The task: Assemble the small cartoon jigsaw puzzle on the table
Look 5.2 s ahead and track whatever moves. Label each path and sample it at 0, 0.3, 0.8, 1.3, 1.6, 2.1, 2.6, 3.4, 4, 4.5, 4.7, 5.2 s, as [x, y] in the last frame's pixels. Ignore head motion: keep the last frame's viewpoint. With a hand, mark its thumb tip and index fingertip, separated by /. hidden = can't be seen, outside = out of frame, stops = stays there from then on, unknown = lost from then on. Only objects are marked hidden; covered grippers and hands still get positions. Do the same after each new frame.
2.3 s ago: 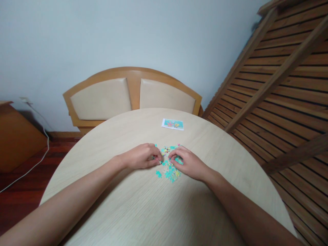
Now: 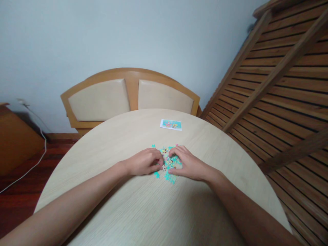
pile of small turquoise jigsaw pieces: [168, 163] [170, 163] [169, 163] [164, 164] [168, 160] [168, 160] [158, 155] [165, 148] [166, 144] [164, 141] stops
left hand: [162, 168]/[162, 167] [161, 165]/[160, 168] [162, 172]/[169, 156] [160, 159]/[163, 146] [161, 168]/[165, 149] [165, 168]/[166, 148] [152, 141]/[156, 135] [170, 161]/[162, 137] [163, 155]/[160, 139] [161, 151]/[163, 147] [157, 147]/[159, 146] [158, 147]/[160, 141]
right hand: [169, 171]/[170, 159] [180, 152]/[178, 147] [171, 164]/[169, 148] [158, 184]/[159, 157] [164, 168]/[169, 146] [167, 173]/[168, 149] [147, 167]/[157, 145] [179, 145]/[177, 136] [170, 156]/[174, 141] [168, 156]/[166, 144] [169, 154]/[168, 142] [169, 152]/[167, 145]

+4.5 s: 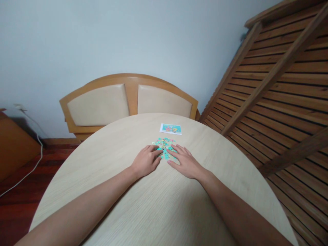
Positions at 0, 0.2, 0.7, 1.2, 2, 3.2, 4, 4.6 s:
jigsaw piece with cartoon eyes: hidden hidden hidden hidden hidden [160, 154] [167, 165] [167, 167]
left hand: [161, 157]/[163, 152] [158, 153]/[160, 151] [159, 153]/[160, 146] [161, 159]/[166, 153] [160, 155]/[160, 154] [161, 156]/[161, 156] [168, 169]/[169, 163] [170, 172]/[170, 167]
right hand: [168, 162]/[166, 150] [169, 160]/[168, 148] [170, 158]/[168, 150] [171, 158]/[167, 150] [176, 156]/[174, 153] [174, 154]/[171, 151] [171, 157]/[168, 152] [171, 158]/[168, 152]

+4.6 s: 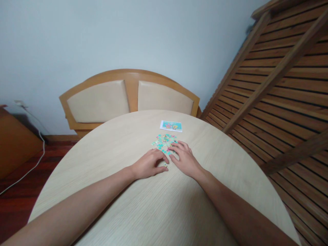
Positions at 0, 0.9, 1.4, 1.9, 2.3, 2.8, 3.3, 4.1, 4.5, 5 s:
right hand: [170, 155]/[167, 149] [178, 155]/[175, 157] [171, 158]/[169, 154] [178, 152]/[177, 153] [180, 152]/[178, 149] [185, 149]/[182, 145] [183, 148]/[181, 147] [184, 148]/[182, 147] [184, 148]/[184, 147] [182, 149]/[182, 148]

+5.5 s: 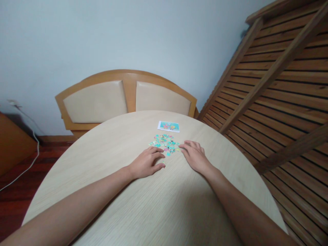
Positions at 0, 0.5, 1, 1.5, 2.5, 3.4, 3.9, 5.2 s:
yellow jigsaw piece: [179, 150] [173, 161] [170, 164] [168, 165] stops
left hand: [164, 166]/[166, 159] [165, 167]/[166, 162] [164, 169]/[166, 164] stops
right hand: [183, 150]/[179, 147] [172, 163]/[175, 163] [171, 165]/[170, 163] [169, 166]/[168, 165] [167, 167]/[167, 166] [169, 169]/[167, 170] [169, 156]/[167, 158] [171, 150]/[168, 150]

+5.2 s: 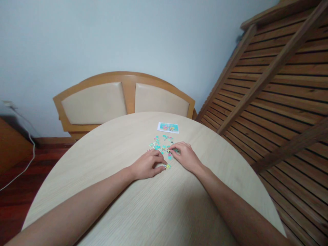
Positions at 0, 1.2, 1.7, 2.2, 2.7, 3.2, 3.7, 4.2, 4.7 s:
yellow and brown jigsaw piece: [169, 151] [171, 165] [168, 170] [167, 171] [167, 171] [168, 171] stops
left hand: [165, 169]/[168, 166] [166, 166]/[167, 166] [165, 166]/[166, 169] [167, 167]/[167, 169] [166, 167]/[167, 169] [168, 170]/[167, 169] [169, 173]/[169, 171] [169, 173]/[170, 171] [165, 160]/[166, 156]
right hand: [171, 151]/[169, 150] [172, 168]/[169, 165] [170, 170]/[170, 173] [170, 171]/[169, 172] [169, 172]/[168, 173] [174, 156]/[171, 153] [173, 155]/[170, 148] [173, 156]/[170, 155] [171, 158]/[167, 150]

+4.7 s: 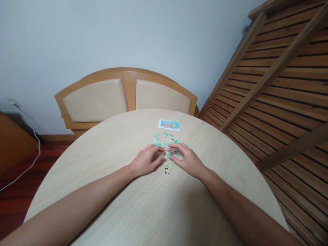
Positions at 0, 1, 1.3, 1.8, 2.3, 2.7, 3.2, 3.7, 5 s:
turquoise and yellow jigsaw piece: [163, 154] [166, 157] [166, 158] [168, 159] [166, 160] [165, 164] stops
left hand: [164, 158]/[165, 154] [165, 157]/[165, 154] [165, 157]/[164, 154] [165, 159]/[166, 156] [163, 159]/[166, 160] [162, 163]/[166, 164] [162, 163]/[165, 165] [164, 165]/[165, 167] [150, 148]/[151, 146]
right hand: [171, 156]/[167, 148] [167, 161]/[163, 152] [166, 162]/[165, 156] [166, 164]/[169, 159] [169, 161]/[170, 160] [168, 173]/[169, 168] [168, 172]/[169, 169] [169, 172]/[169, 169] [176, 152]/[175, 145]

